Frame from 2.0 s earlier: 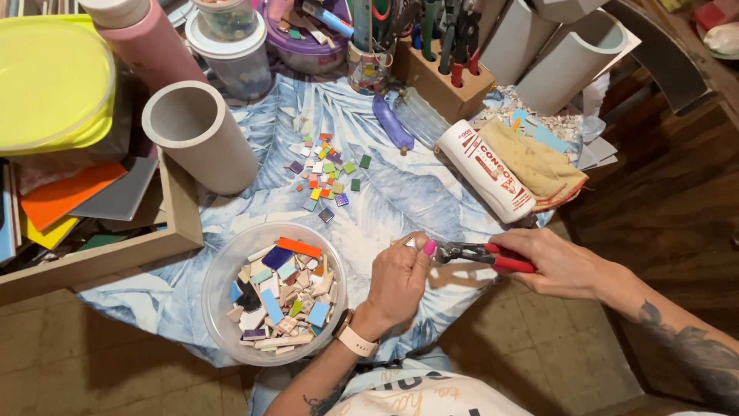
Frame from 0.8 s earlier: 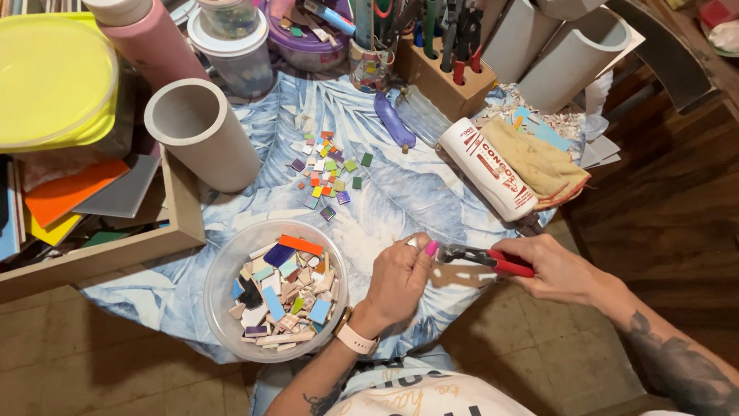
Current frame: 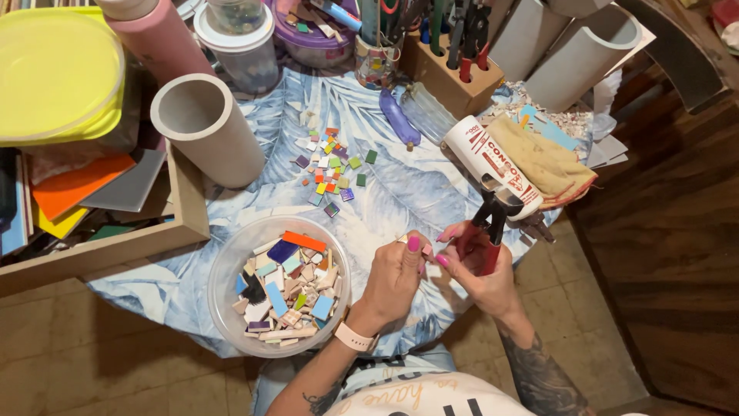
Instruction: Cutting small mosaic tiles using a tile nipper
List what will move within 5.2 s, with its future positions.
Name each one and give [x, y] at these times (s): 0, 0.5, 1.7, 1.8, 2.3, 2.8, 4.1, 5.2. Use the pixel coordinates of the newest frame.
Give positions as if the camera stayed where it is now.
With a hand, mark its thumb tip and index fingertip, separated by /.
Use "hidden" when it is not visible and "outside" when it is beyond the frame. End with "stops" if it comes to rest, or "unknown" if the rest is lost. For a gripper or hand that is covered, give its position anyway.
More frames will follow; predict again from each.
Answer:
red-handled tile nipper: [490, 224] [475, 226] [478, 230] [474, 231] [467, 230] [473, 228] [469, 252] [470, 254]
left hand: [415, 239]/[426, 270] [416, 237]/[431, 266] [426, 247]/[434, 266] [424, 246]/[432, 265] [421, 242]/[422, 264] [427, 242]/[429, 259] [417, 238]/[414, 258] [418, 239]/[415, 258]
right hand: [439, 256]/[449, 235] [429, 254]/[444, 235] [433, 254]/[446, 235] [431, 256]/[445, 236] [424, 257]/[439, 235] [429, 258]/[442, 237] [500, 276]/[477, 247] [497, 277]/[479, 254]

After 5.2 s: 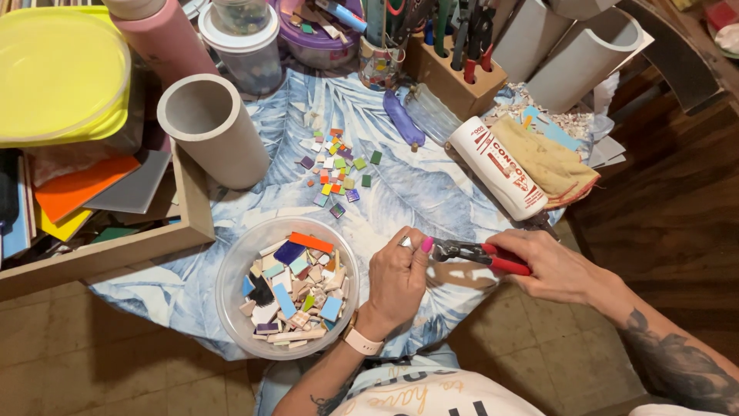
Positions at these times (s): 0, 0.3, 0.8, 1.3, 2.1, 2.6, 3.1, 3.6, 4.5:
red-handled tile nipper: [476, 254] [475, 254] [475, 255] [476, 256] [477, 257] [476, 256] [475, 257] [475, 257] [475, 236]
right hand: [503, 277]/[485, 254] [503, 276]/[482, 249] [503, 279]/[484, 257] [504, 278]/[486, 260] [506, 278]/[488, 261] [506, 275]/[490, 261] [500, 279]/[478, 252] [503, 281]/[481, 258] [481, 266]/[469, 247]

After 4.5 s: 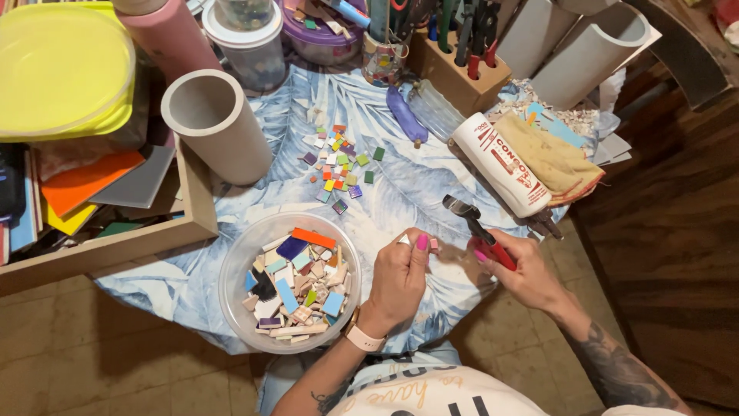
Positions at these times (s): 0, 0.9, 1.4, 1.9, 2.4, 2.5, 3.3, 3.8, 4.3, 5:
red-handled tile nipper: [479, 232] [474, 235] [483, 240] [482, 250] [479, 250] [478, 250] stops
left hand: [422, 236]/[435, 253] [436, 243]/[446, 260] [435, 240]/[435, 260] [432, 239]/[431, 258] [428, 239]/[427, 253] [426, 238]/[427, 253] stops
right hand: [484, 263]/[472, 244] [451, 253]/[460, 234] [505, 262]/[489, 235] [507, 273]/[486, 246] [504, 275]/[485, 248] [503, 275]/[485, 250] [499, 276]/[482, 250] [502, 279]/[485, 259] stops

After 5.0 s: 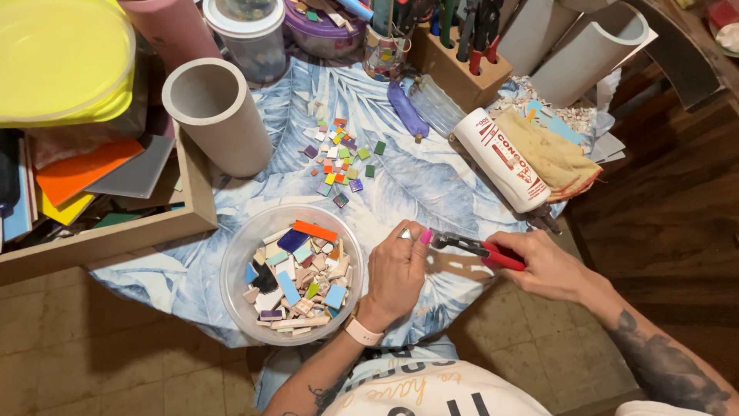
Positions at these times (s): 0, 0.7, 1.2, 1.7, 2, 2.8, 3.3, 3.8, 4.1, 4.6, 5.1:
red-handled tile nipper: [475, 247] [500, 214] [502, 210] [499, 209] [540, 228] [518, 262] [469, 229] [476, 224] [473, 223] [473, 221] [423, 226]
tiny pink tile piece: hidden [441, 247] [407, 221] [381, 202] [367, 192] stops
mint green tile strip: [277, 258] [277, 258] [277, 258] [277, 258] [277, 258] [277, 258] [278, 253] [280, 248] [281, 245] [291, 238] [327, 249]
left hand: [426, 232]/[427, 249] [433, 240]/[441, 252] [390, 213]/[375, 211] [370, 185]/[368, 177] [468, 328]/[442, 257] [402, 402]/[429, 374] [248, 259]/[247, 248] [267, 249]/[257, 246] [253, 234]/[252, 219] [257, 232]/[255, 227] [295, 251]/[291, 244]
right hand: [498, 271]/[486, 256] [484, 231]/[473, 235] [484, 235]/[476, 234] [483, 233]/[474, 230] [515, 247]/[502, 240] [500, 268]/[489, 250] [446, 248]/[440, 236] [448, 246]/[443, 234] [447, 247]/[442, 236] [447, 247]/[440, 235] [423, 257]/[413, 232]

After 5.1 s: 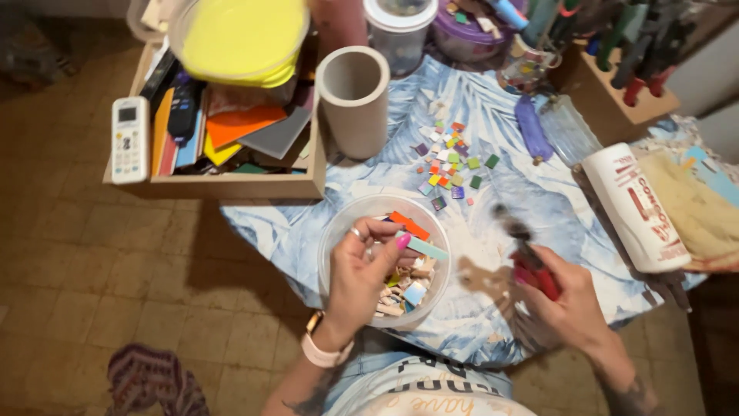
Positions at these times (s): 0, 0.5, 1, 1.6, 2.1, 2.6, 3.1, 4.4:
red-handled tile nipper: [527, 253] [536, 259] [517, 268] [510, 268] [508, 249] [480, 228] [556, 221] [643, 280]
mint green tile strip: [425, 247] [447, 256] [444, 252] [437, 251] [423, 236] [416, 231] hidden hidden
left hand: [403, 241]/[399, 233] [449, 259]/[441, 227] [451, 256]/[447, 242] [445, 255]/[441, 234] [425, 237]/[444, 222] [432, 241]/[447, 230] [433, 275]/[426, 231] [559, 282]/[549, 316]
right hand: [519, 285]/[514, 256] [540, 290]/[536, 255] [531, 295]/[519, 268] [522, 289]/[523, 283] [538, 276]/[545, 268] [455, 272]/[474, 227] [506, 262]/[517, 241] [566, 288]/[592, 278]

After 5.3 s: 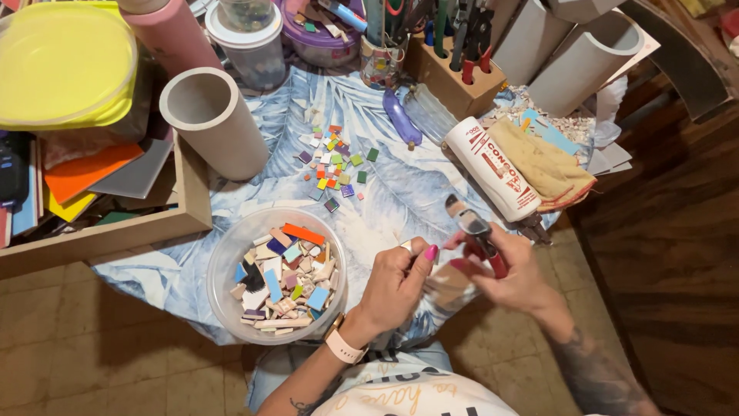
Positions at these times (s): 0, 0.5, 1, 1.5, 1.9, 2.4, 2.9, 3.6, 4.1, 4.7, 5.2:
red-handled tile nipper: [477, 235] [471, 232] [468, 235] [477, 228] [476, 250] [472, 254] [471, 256] [474, 257] [475, 260] [492, 240] [477, 244]
left hand: [431, 249]/[429, 274] [430, 247]/[436, 273] [428, 247]/[435, 274] [422, 244]/[422, 262] [417, 242]/[415, 262] [417, 240]/[416, 263] [419, 241]/[418, 264] [424, 246]/[424, 266] [422, 247]/[421, 268] [440, 262]/[436, 286] [435, 255]/[430, 283]
right hand: [450, 262]/[453, 243] [435, 257]/[445, 234] [442, 258]/[449, 242] [464, 255]/[464, 249] [500, 270]/[480, 243] [504, 273]/[478, 243] [502, 276]/[479, 251] [503, 275]/[480, 252] [502, 282]/[478, 253] [457, 277]/[460, 250] [438, 271]/[446, 247]

